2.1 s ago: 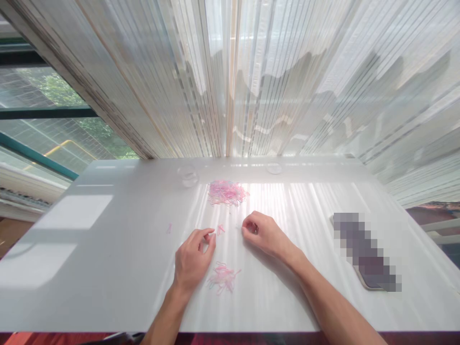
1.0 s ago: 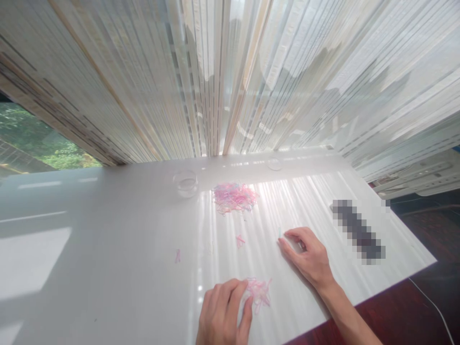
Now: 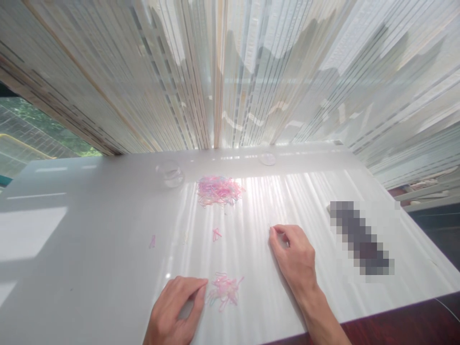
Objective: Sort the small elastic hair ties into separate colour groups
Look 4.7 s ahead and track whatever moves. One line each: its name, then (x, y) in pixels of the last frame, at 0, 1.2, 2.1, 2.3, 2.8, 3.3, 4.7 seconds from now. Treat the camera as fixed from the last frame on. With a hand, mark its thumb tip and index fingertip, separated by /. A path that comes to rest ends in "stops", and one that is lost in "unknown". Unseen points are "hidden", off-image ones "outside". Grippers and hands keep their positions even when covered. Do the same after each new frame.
left hand: (199, 289)/(205, 289) (200, 292)/(206, 290) (197, 313)/(204, 304) (199, 307)/(201, 302) (195, 299)/(199, 311) (209, 296)/(214, 300) (209, 291)/(213, 294)
right hand: (277, 229)/(273, 233) (275, 232)/(275, 235) (248, 307)/(239, 311) (250, 303)/(243, 309) (252, 298)/(245, 305) (240, 291)/(234, 286) (240, 289)/(232, 295)

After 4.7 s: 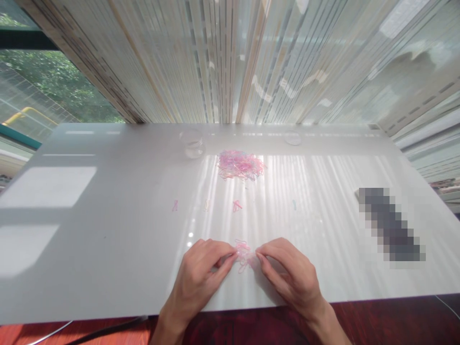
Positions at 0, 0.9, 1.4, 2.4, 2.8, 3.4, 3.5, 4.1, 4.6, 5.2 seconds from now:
light blue hair tie: hidden (268, 188) (268, 188) (264, 180) (263, 177) (263, 178) (264, 178) (263, 178) (286, 200) (289, 204)
pale purple hair tie: hidden hidden hidden hidden hidden hidden hidden hidden (237, 246) (252, 228)
left hand: (232, 254)/(236, 256) (231, 252)/(234, 254) (231, 252)/(236, 253) (229, 251)/(235, 255) (230, 251)/(235, 254) (229, 250)/(234, 253) (229, 250)/(234, 254) (229, 250)/(235, 252) (230, 247)/(235, 251) (241, 231)/(247, 232)
right hand: (264, 254)/(258, 257) (256, 252)/(249, 255) (250, 256)/(246, 253) (260, 180)/(257, 182) (265, 177)/(261, 179) (265, 180)/(263, 182) (265, 180)/(264, 180) (267, 180)/(265, 183) (290, 203)/(290, 206) (291, 206)/(293, 209)

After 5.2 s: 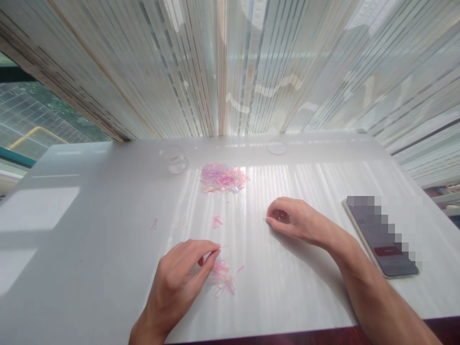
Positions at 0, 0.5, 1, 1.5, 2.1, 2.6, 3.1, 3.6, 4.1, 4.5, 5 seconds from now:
light blue hair tie: (267, 219) (278, 218) (275, 214) (269, 207) hidden hidden hidden hidden hidden hidden hidden
pale purple hair tie: (223, 249) (241, 215) (242, 200) (234, 220) (238, 220) (237, 219) (228, 237) (167, 231) (159, 225) (159, 227) (156, 225)
left hand: (212, 253)/(217, 253) (230, 218)/(237, 218) (235, 200)/(239, 202) (225, 217)/(235, 219) (216, 210)/(226, 206) (201, 250)/(211, 248) (222, 244)/(227, 233) (161, 233)/(164, 232) (157, 234)/(161, 231) (158, 233)/(156, 236) (150, 230)/(151, 233)
right hand: (272, 219)/(274, 223) (281, 219)/(289, 227) (275, 215)/(277, 219) (271, 209)/(272, 214) (270, 209)/(265, 210) (247, 230)/(235, 230) (239, 237)/(233, 240) (247, 230)/(238, 232) (244, 227)/(236, 231) stops

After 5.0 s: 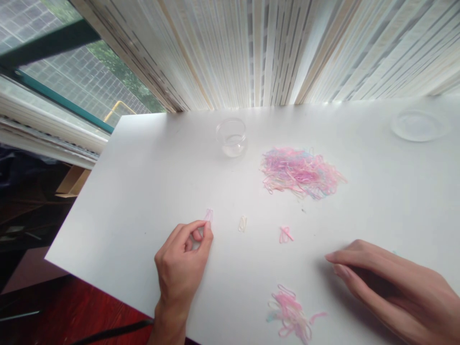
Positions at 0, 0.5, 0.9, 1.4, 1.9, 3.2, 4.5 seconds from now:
small bunch of mixed pastel hair ties: (290, 313) (290, 313) (290, 313) (290, 313) (294, 316) (303, 324) (299, 321)
pink hair tie: hidden hidden hidden hidden hidden (304, 306) (287, 240)
light blue hair tie: hidden hidden hidden hidden hidden (321, 311) (404, 250)
left hand: (203, 223)/(204, 226) (210, 223)/(203, 214) (207, 224)/(200, 215) (275, 305)/(288, 303) (281, 302)/(289, 309) (291, 300)/(304, 310) (279, 245)/(281, 247)
right hand: (344, 265)/(330, 269) (342, 266)/(330, 268) (343, 266)/(331, 269) (347, 311)/(340, 323) (322, 328)/(314, 321) (334, 322)/(324, 314) (417, 254)/(429, 266)

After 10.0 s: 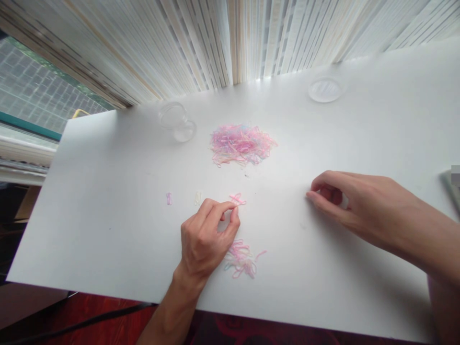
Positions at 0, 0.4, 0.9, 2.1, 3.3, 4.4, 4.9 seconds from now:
left hand: (230, 208)/(234, 209) (228, 210)/(232, 210) (230, 209)/(234, 210) (239, 212)/(242, 213) (231, 209)/(226, 208) (229, 207)/(225, 202) (227, 207)/(228, 202)

